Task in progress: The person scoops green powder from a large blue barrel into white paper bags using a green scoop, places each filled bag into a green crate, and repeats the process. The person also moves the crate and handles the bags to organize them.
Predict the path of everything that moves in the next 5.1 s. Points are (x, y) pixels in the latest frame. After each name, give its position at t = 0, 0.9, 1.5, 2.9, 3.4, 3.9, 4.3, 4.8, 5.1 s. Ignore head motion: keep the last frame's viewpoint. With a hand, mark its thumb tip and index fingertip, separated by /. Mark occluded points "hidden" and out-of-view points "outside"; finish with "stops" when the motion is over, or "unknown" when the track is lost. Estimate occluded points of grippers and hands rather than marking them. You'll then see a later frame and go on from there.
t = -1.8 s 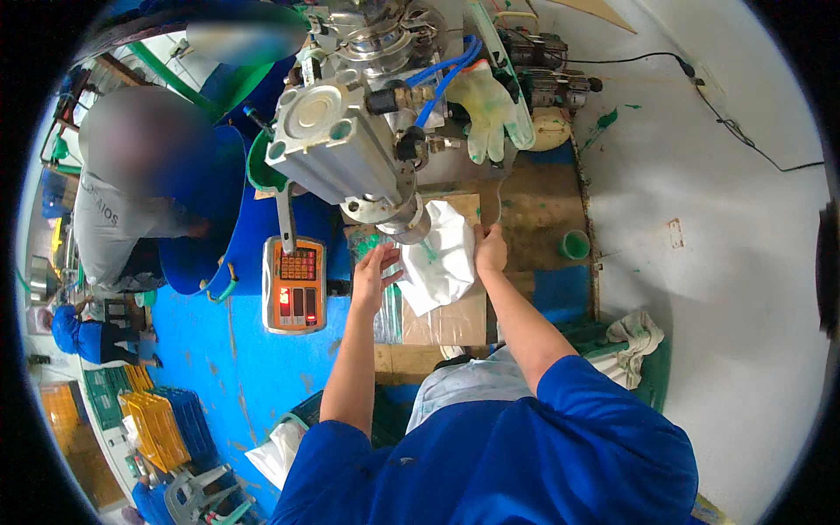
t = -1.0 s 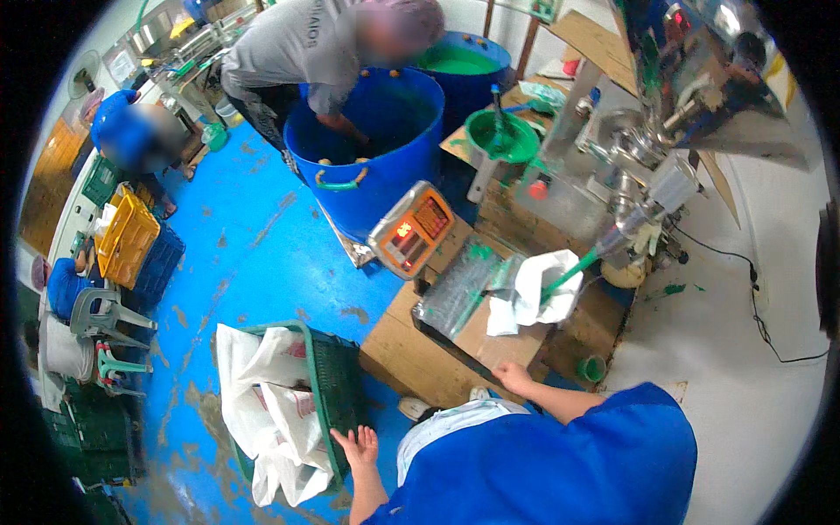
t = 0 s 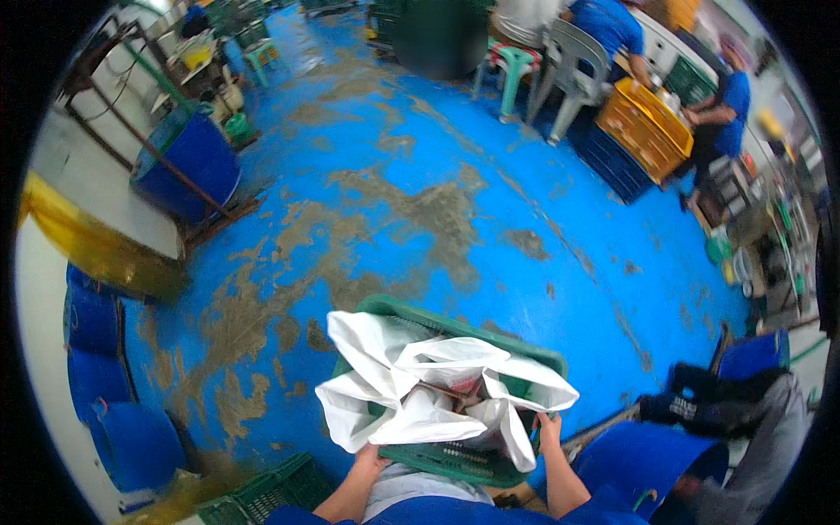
green plastic crate of filled white bags: (446, 394) (316, 79) (307, 23) outside outside outside outside hidden hidden
green plastic crate with cardboard dividers: hidden hidden hidden outside outside outside outside (328, 30) (322, 41)
left hand: (379, 432)/(381, 430) (311, 151)/(303, 155) (293, 59)/(290, 59) outside outside outside outside outside (350, 15)/(357, 16)
right hand: (539, 409)/(540, 409) (374, 135)/(367, 140) (359, 52)/(364, 53) outside outside outside outside (321, 12)/(315, 17) (305, 32)/(297, 37)

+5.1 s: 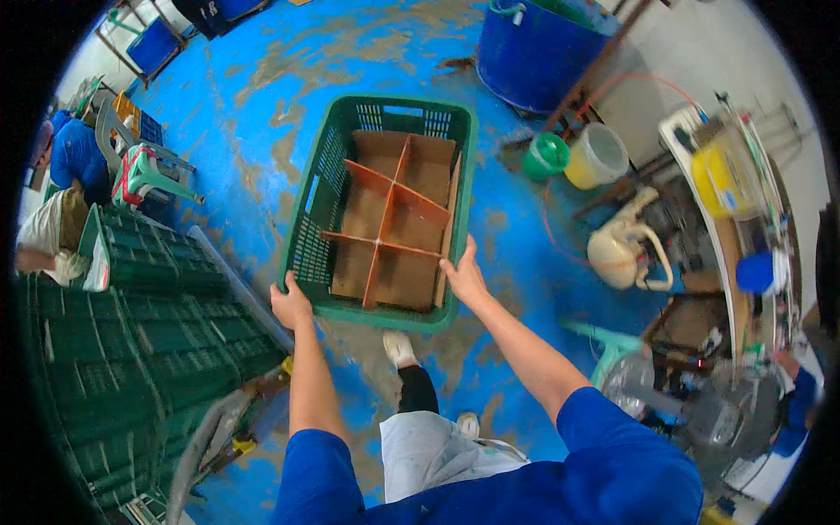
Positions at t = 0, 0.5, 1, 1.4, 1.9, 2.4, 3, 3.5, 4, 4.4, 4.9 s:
green plastic crate with cardboard dividers: (382, 213) (356, 60) (320, 9) outside outside outside outside outside stops
left hand: (288, 273)/(280, 283) (289, 85)/(276, 99) (283, 19)/(276, 28) outside/(283, 3) outside outside outside outside outside outside outside
right hand: (449, 269)/(468, 243) (403, 69)/(415, 57) outside outside outside outside outside outside outside outside outside

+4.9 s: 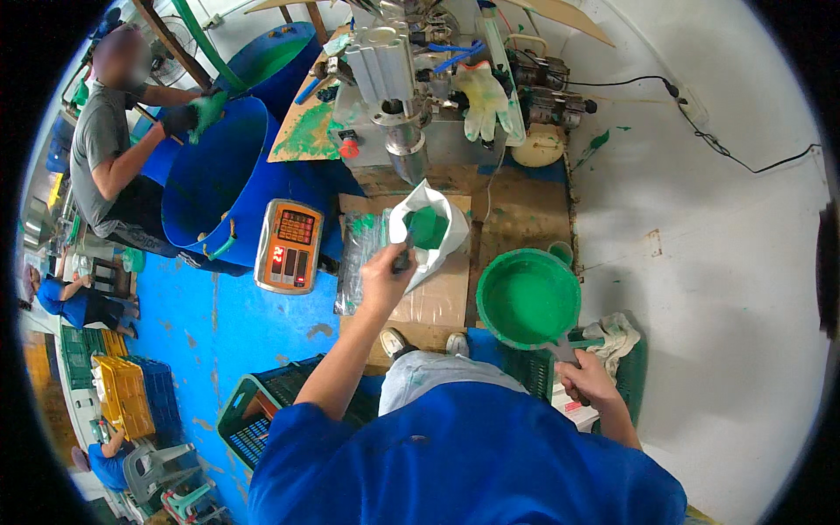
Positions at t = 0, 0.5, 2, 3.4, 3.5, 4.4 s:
green dipper with grey handle: (528, 299) (534, 267) (319, 130) stops
green-coated ladle with dark handle: (411, 244) (399, 249) (294, 117) stops
white paper bag: (428, 234) (428, 234) (428, 234) (303, 516) outside (287, 496)
left hand: (409, 257)/(402, 249) (385, 253)/(386, 260) (323, 293)/(327, 300) outside outside (237, 472)/(239, 477)
right hand: (559, 365)/(565, 371) (555, 332)/(563, 338) (325, 206)/(336, 200) (280, 496)/(275, 486) (279, 519)/(274, 508) (248, 325)/(253, 315)

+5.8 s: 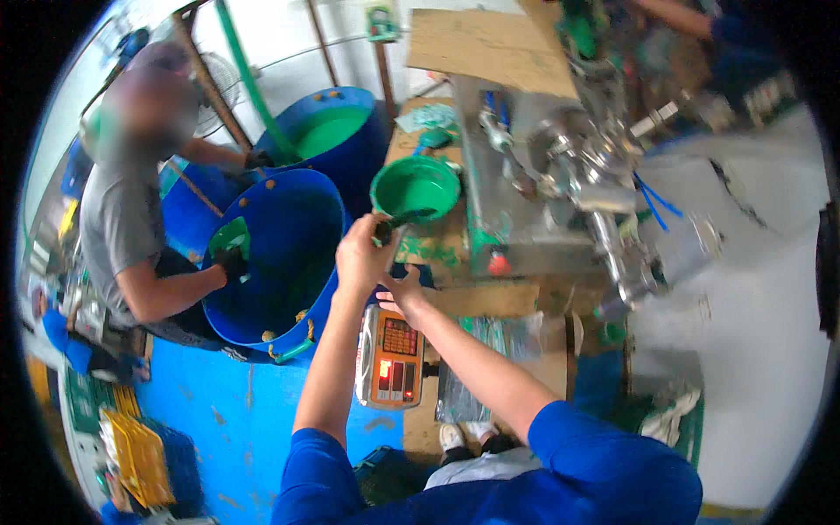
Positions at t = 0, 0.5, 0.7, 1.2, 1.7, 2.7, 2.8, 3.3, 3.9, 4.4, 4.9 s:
white paper bag: hidden (678, 448) (673, 450) (671, 466) (585, 428) (543, 335) (542, 332) (559, 337) stops
left hand: (398, 234)/(386, 217) (495, 385)/(492, 371) (551, 441)/(552, 434) (602, 430)/(598, 425) (552, 414)/(558, 413) (539, 359)/(545, 336) (535, 360)/(537, 348) (518, 417)/(518, 405) (540, 427)/(532, 419) (576, 420)/(568, 415) (560, 438)/(552, 431)
right hand: (380, 274)/(399, 272) (629, 420)/(622, 427) (667, 437)/(660, 445) (671, 467)/(666, 460) (569, 408)/(558, 418) (576, 312)/(576, 314) (575, 308)/(572, 312) (583, 315)/(572, 320) (633, 363)/(626, 366) (653, 471)/(652, 480) (643, 409)/(655, 408)

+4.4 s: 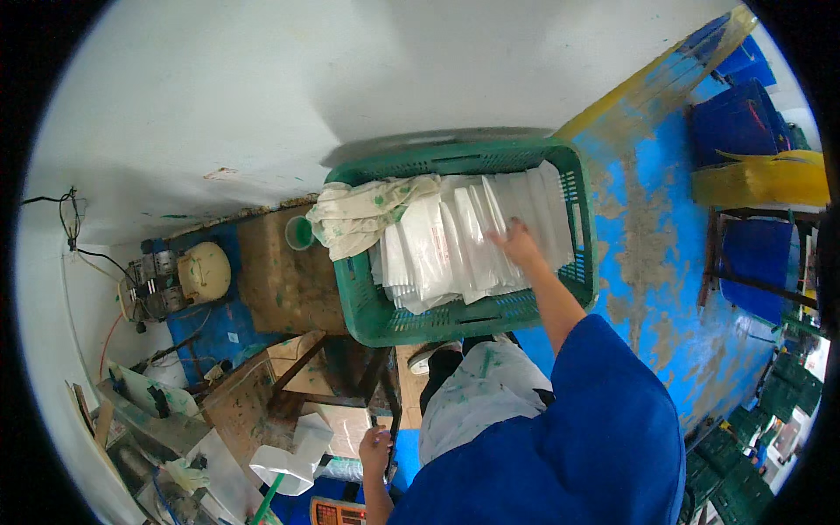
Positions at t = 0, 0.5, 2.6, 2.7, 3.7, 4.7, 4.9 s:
green-coated ladle with dark handle: outside outside outside outside outside (343, 511) (345, 509)
left hand: (387, 431)/(385, 428) (407, 442)/(403, 439) outside outside outside outside outside
right hand: (499, 236)/(516, 223) (386, 305)/(391, 267) (335, 443)/(346, 442) (335, 443)/(346, 441) (357, 446)/(365, 441) (361, 407)/(367, 401) (361, 413)/(367, 407)

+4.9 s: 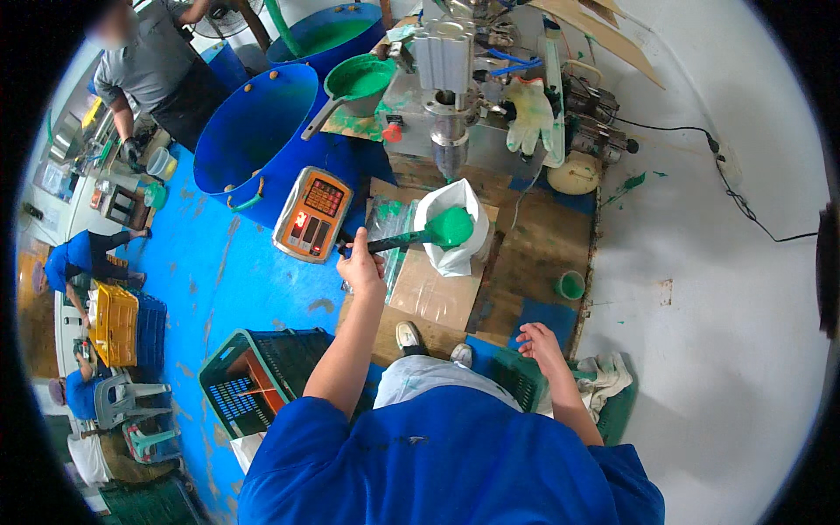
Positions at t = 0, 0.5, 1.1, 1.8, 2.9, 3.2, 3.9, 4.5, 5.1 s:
green-coated ladle with dark handle: (407, 239) (339, 168) (354, 100) hidden hidden hidden hidden hidden hidden
white paper bag: (451, 228) (451, 228) (451, 228) (440, 286) (246, 442) (243, 408) hidden hidden hidden
white paper bag: hidden hidden hidden hidden hidden (542, 420) (583, 406) (465, 196) (461, 202)
left hand: (359, 227)/(361, 247) (279, 162)/(281, 179) (386, 216)/(382, 223) (407, 295)/(405, 298) (254, 464)/(249, 465) (212, 416)/(205, 416) (460, 342)/(458, 339) (416, 196)/(412, 210) (445, 245)/(458, 228)
right hand: (526, 327)/(523, 329) (511, 309)/(506, 314) (500, 206)/(501, 212) (471, 258)/(476, 254) (221, 398)/(217, 392) (266, 338)/(269, 335) (589, 407)/(587, 398) (477, 204)/(475, 221) (493, 205)/(495, 217)

